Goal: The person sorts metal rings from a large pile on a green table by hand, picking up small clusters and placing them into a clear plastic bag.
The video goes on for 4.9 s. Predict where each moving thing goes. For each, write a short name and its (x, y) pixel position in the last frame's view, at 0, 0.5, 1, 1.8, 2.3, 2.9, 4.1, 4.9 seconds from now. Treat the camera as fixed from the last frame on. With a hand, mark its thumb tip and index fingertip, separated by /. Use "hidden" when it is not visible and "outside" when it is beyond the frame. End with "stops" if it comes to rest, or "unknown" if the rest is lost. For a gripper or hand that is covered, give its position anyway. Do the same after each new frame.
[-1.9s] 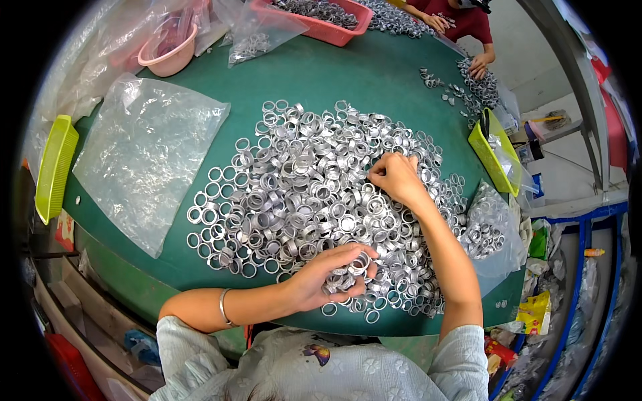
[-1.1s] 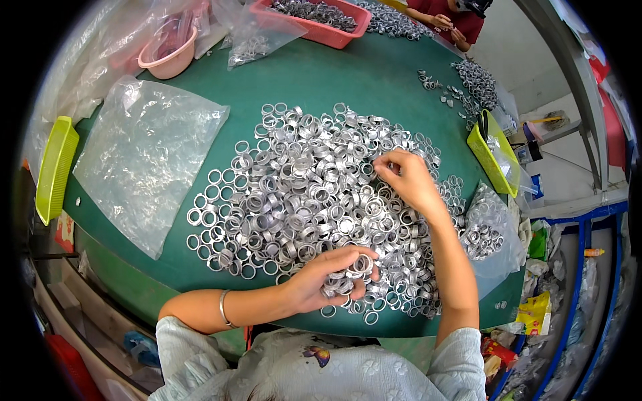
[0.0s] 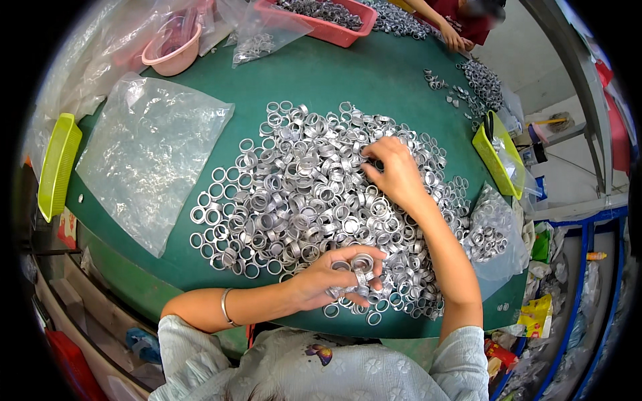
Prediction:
silver metal ring: hidden hidden hidden hidden hidden (339, 170) (436, 250) (489, 266)
silver metal ring: hidden (337, 177) (365, 249) hidden hidden hidden hidden hidden
left hand: (362, 281)/(382, 258) (366, 266)/(374, 265) (351, 244)/(376, 234) (360, 260)/(382, 249) (360, 260)/(382, 250) (360, 260)/(382, 249) (341, 260)/(363, 254) (336, 250)/(349, 242)
right hand: (366, 164)/(369, 158) (343, 181)/(347, 172) (378, 250)/(374, 239) (339, 186)/(341, 175) (362, 180)/(342, 175) (349, 176)/(347, 165) (446, 251)/(436, 249) (482, 291)/(488, 288)

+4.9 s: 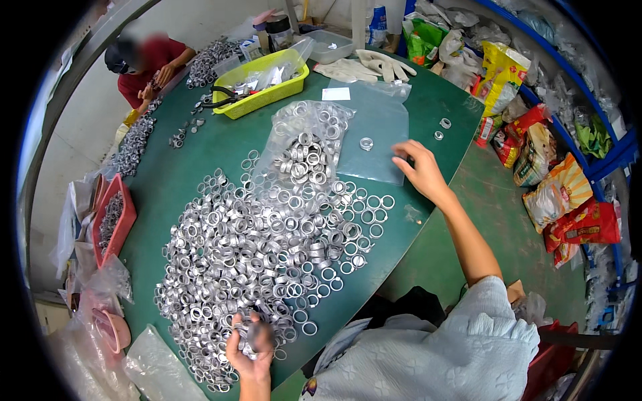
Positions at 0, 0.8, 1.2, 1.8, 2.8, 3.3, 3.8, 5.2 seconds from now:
handful of silver metal rings: (253, 334) (263, 336) (269, 336) (291, 332) (301, 331) (294, 317) (293, 319) (299, 306)
silver metal ring: (366, 143) (388, 150) (371, 177) (368, 189) hidden hidden hidden hidden
silver metal ring: hidden hidden hidden hidden hidden hidden (277, 265) (302, 290)
left hand: (229, 331)/(232, 317) (246, 332)/(250, 313) (253, 331)/(256, 313) (277, 325)/(285, 308) (281, 316)/(297, 307) (274, 311)/(285, 290) (271, 310)/(284, 286) (302, 301)/(298, 278)
right hand: (395, 163)/(396, 152) (389, 163)/(393, 159) (377, 173)/(376, 182) (374, 192)/(377, 190) (283, 242)/(282, 234) (283, 259)/(276, 246) (297, 269)/(281, 251) (318, 299)/(317, 289)

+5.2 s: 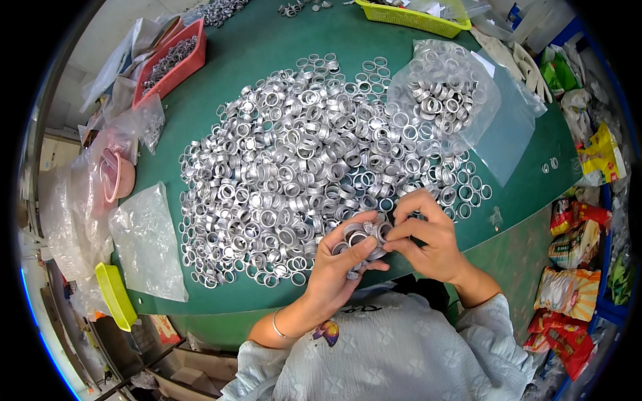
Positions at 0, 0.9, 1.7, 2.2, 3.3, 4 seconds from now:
handful of silver metal rings: (359, 244) (361, 255) (349, 259) stops
silver metal ring: (385, 233) (521, 183) (511, 186) stops
left hand: (369, 241)/(373, 212) (359, 246)/(374, 223) (338, 230)/(360, 230) (339, 230)/(362, 230) (335, 231)/(364, 229) (338, 245)/(354, 221)
right hand: (384, 247)/(391, 237) (520, 188)/(525, 187) (460, 199)/(470, 183) (444, 199)/(448, 186) (437, 185)/(442, 180) (391, 202)/(385, 182)

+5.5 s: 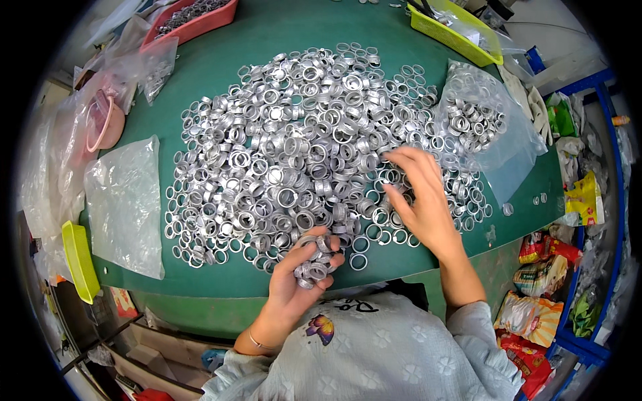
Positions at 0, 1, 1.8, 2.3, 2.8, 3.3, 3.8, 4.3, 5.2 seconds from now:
handful of silver metal rings: (315, 262) (306, 255) (310, 221) (297, 223) (292, 227) (294, 230) (297, 231) (300, 231) (305, 232)
left hand: (306, 245)/(320, 226) (295, 242)/(308, 222) (314, 204)/(336, 189) (284, 203)/(317, 191) (286, 216)/(306, 202) (290, 218)/(315, 203) (294, 221)/(318, 205) unknown
right hand: (390, 188)/(391, 159) (328, 156)/(321, 123) (382, 102)/(387, 97) (338, 160)/(333, 151) (343, 158)/(330, 137) (310, 107)/(302, 79) (318, 99)/(315, 101) (315, 88)/(307, 78) (287, 52)/(292, 48)

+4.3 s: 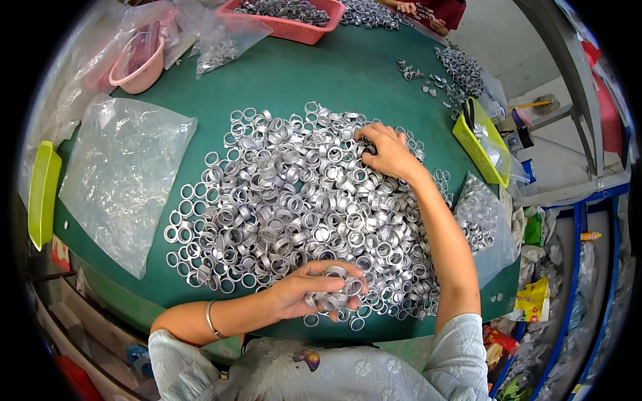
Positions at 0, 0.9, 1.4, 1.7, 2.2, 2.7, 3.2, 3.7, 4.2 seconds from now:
small cluster of silver metal rings: hidden (377, 111) (369, 105) (350, 115) (374, 117) (347, 106) (359, 117) (386, 107) (407, 133)
right hand: (364, 156)/(360, 142) (359, 112)/(362, 109) (352, 105)/(356, 111) (342, 119)/(341, 117) (367, 104)/(362, 107) (330, 111)/(335, 109) (352, 120)/(354, 116) (386, 84)/(373, 84) (399, 136)/(396, 133)

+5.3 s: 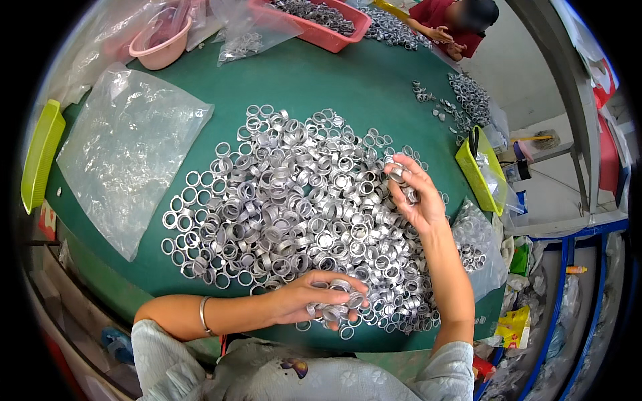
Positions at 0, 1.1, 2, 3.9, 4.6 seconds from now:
small cluster of silver metal rings: (403, 183) (385, 139) (378, 249) (399, 231) (391, 172)
left hand: (345, 295)/(365, 290) (345, 299)/(365, 294) (342, 286)/(365, 282) (338, 283)/(359, 281) (337, 286)/(359, 285)
right hand: (405, 171)/(394, 155) (372, 139)/(371, 140) (361, 274)/(364, 238) (382, 235)/(382, 217) (391, 157)/(378, 163)

